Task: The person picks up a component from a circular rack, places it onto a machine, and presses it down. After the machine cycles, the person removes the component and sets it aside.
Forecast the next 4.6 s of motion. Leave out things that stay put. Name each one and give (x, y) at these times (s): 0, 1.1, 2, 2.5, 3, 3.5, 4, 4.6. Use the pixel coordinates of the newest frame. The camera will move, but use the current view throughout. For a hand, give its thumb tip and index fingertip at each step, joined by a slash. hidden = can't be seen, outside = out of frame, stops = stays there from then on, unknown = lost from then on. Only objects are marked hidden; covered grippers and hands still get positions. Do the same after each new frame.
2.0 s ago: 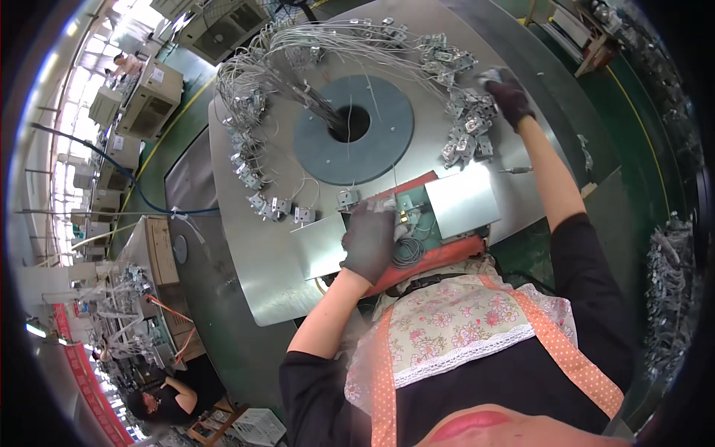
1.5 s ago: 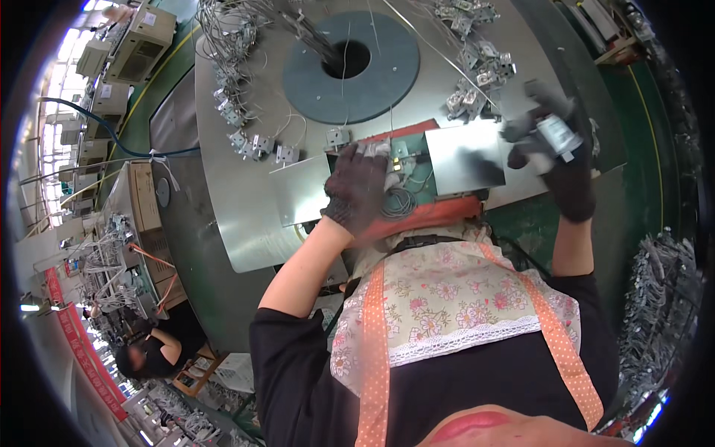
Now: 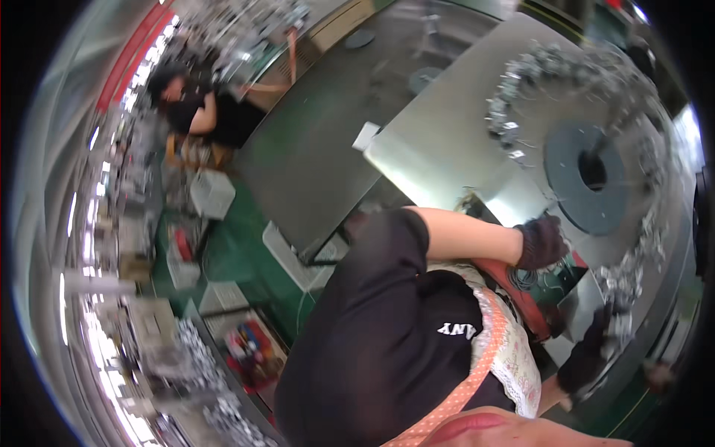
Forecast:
metal thermostat with thin tube: hidden (563, 260) (545, 240) (547, 233) stops
metal thermostat with thin tube: hidden hidden hidden hidden (622, 305) (628, 323) (638, 322) (603, 365)
left hand: (549, 252)/(551, 245) (564, 227)/(569, 215) (536, 253)/(551, 239) (536, 258)/(552, 236) (538, 259)/(554, 238) (535, 257)/(551, 236) (534, 257)/(552, 235) (542, 245)/(551, 236)
right hand: (609, 327)/(619, 306) (559, 273)/(573, 250) (531, 259)/(555, 237) (603, 300)/(616, 284) (616, 313)/(625, 308) (620, 316)/(636, 308) (635, 334)/(646, 315) (596, 364)/(616, 340)

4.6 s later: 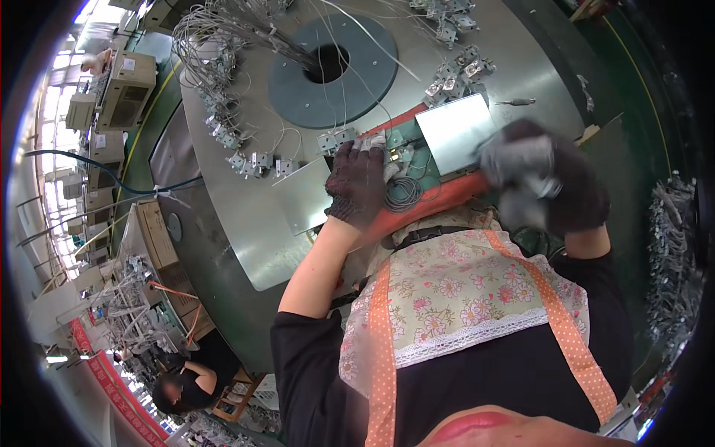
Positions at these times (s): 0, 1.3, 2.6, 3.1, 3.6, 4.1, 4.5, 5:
metal thermostat with thin tube: (373, 143) (376, 145) (318, 136) (334, 141) stops
metal thermostat with thin tube: (532, 173) (424, 119) (384, 157) (375, 146) (372, 145) stops
metal thermostat with thin tube: hidden hidden hidden hidden (467, 62) (527, 101) (545, 98) (501, 122)
left hand: (382, 161)/(379, 142) (394, 162)/(383, 150) (327, 135)/(319, 130) (390, 172)/(387, 148) (394, 167)/(377, 142) (394, 169)/(375, 142) stops
right hand: (526, 182)/(507, 139) (430, 144)/(404, 95) (398, 161)/(378, 141) (392, 180)/(372, 149) (464, 71)/(469, 50) (515, 69)/(499, 89) (535, 95)/(540, 63) (501, 134)/(472, 100)

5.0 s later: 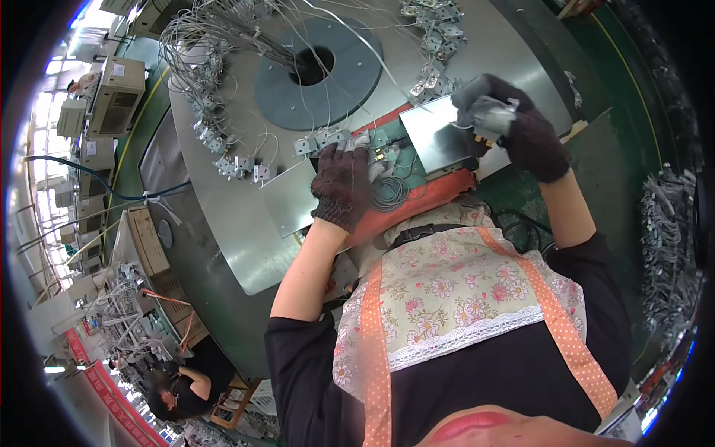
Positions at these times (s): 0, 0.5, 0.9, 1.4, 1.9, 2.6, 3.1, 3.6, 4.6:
metal thermostat with thin tube: (357, 142) (360, 142) (363, 141) (365, 140) (371, 141) hidden hidden hidden (296, 154)
metal thermostat with thin tube: (494, 116) (418, 112) (411, 136) (411, 132) (436, 132) (394, 161) (370, 157) (365, 156) (363, 145)
left hand: (379, 166)/(362, 139) (381, 165)/(364, 141) (376, 167)/(367, 144) (375, 160)/(371, 140) (387, 162)/(380, 145) (336, 122)/(328, 117) (314, 144)/(304, 143) (332, 145)/(319, 134) (386, 168)/(370, 139)
right hand: (494, 128)/(463, 96) (432, 110)/(403, 101) (429, 150)/(390, 109) (421, 153)/(395, 106) (446, 153)/(422, 104) (401, 165)/(388, 141) (389, 157)/(377, 148) (383, 161)/(367, 139) (483, 61)/(481, 43)

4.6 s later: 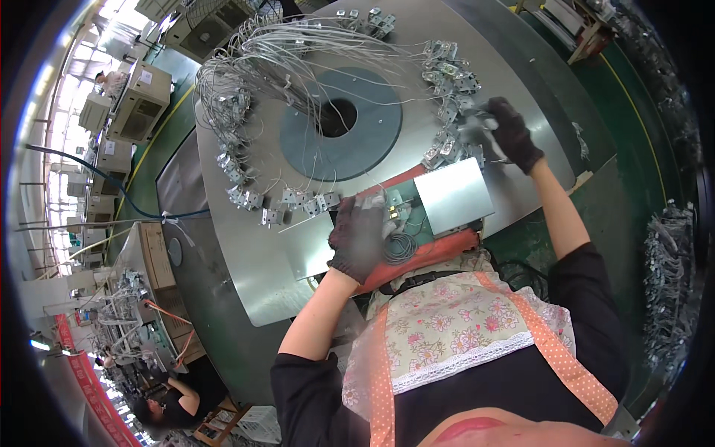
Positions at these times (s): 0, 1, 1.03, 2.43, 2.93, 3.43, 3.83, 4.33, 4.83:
metal thermostat with thin tube: (478, 123) (544, 184) (539, 186) (453, 205) (407, 211) (414, 216) (422, 219) (401, 227) (403, 228)
left hand: (393, 224)/(380, 196) (392, 221)/(377, 195) (393, 221)/(378, 194) (394, 217)/(382, 195) (389, 217)/(384, 199) (388, 218)/(384, 198) (386, 217)/(385, 194) (402, 231)/(398, 201) (402, 230)/(395, 199)
right hand: (490, 123)/(489, 105) (559, 172)/(532, 174) (551, 175)/(529, 172) (465, 213)/(439, 183) (413, 249)/(406, 175) (422, 210)/(404, 179) (419, 230)/(407, 187) (410, 251)/(390, 194) (407, 252)/(389, 199)

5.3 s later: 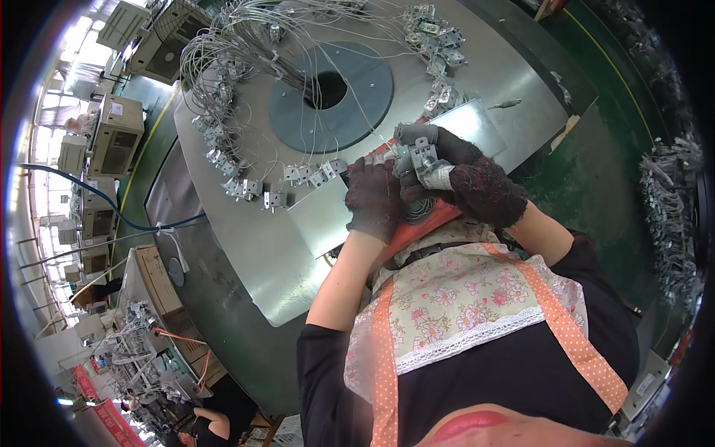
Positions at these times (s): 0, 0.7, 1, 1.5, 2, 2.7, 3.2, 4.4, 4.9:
metal thermostat with thin tube: (381, 158) (390, 148) (372, 155) (341, 168) (311, 181) stops
metal thermostat with thin tube: (423, 160) (426, 165) (391, 177) (390, 177) (383, 163) (378, 166) stops
metal thermostat with thin tube: hidden hidden hidden hidden hidden (460, 91) (536, 103) (424, 112) (411, 118)
left hand: (410, 185)/(397, 158) (399, 149)/(386, 137) (319, 162)/(312, 156) (345, 161)/(334, 155) (398, 185)/(393, 168) (404, 184)/(383, 159) (400, 181)/(383, 159) (390, 182)/(385, 164) (392, 180)/(398, 163)
right hand: (433, 177)/(403, 135) (439, 185)/(419, 144) (412, 175)/(388, 166) (407, 181)/(381, 161) (414, 181)/(387, 156) (477, 105)/(466, 90) (538, 100)/(512, 81) (427, 120)/(398, 98) (443, 128)/(392, 96)

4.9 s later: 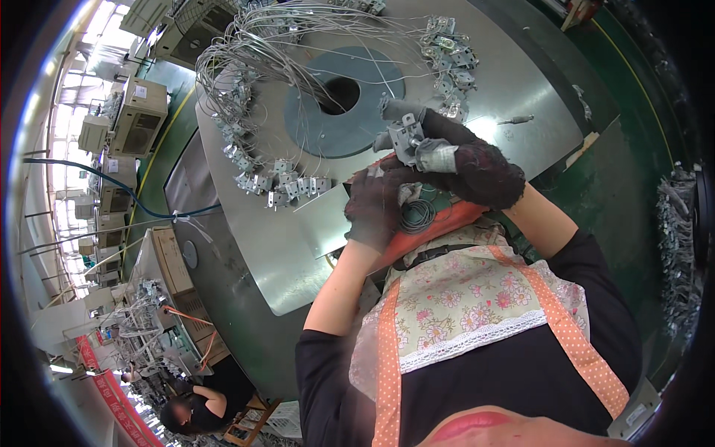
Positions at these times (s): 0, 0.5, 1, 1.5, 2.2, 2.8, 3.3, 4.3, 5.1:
metal thermostat with thin tube: (380, 172) (381, 170) hidden hidden hidden (319, 155) (318, 165) (318, 187) (318, 187)
metal thermostat with thin tube: (407, 139) (406, 151) hidden hidden hidden (394, 187) (392, 184) (384, 174) (384, 172)
metal thermostat with thin tube: hidden hidden hidden hidden hidden hidden hidden (445, 93) (526, 64)
left hand: (398, 189)/(405, 172) (399, 189)/(411, 176) (417, 171)/(413, 162) (427, 164)/(412, 155) (370, 135)/(368, 132) (332, 159)/(324, 153) (343, 165)/(333, 156) (407, 195)/(387, 171) (410, 194)/(392, 168)
right hand: (435, 152)/(392, 114) (413, 167)/(383, 128) (435, 153)/(422, 133) (432, 134)/(414, 114) (449, 134)/(439, 112) (415, 186)/(392, 175) (407, 186)/(394, 171) (453, 109)/(435, 93) (526, 61)/(509, 52)

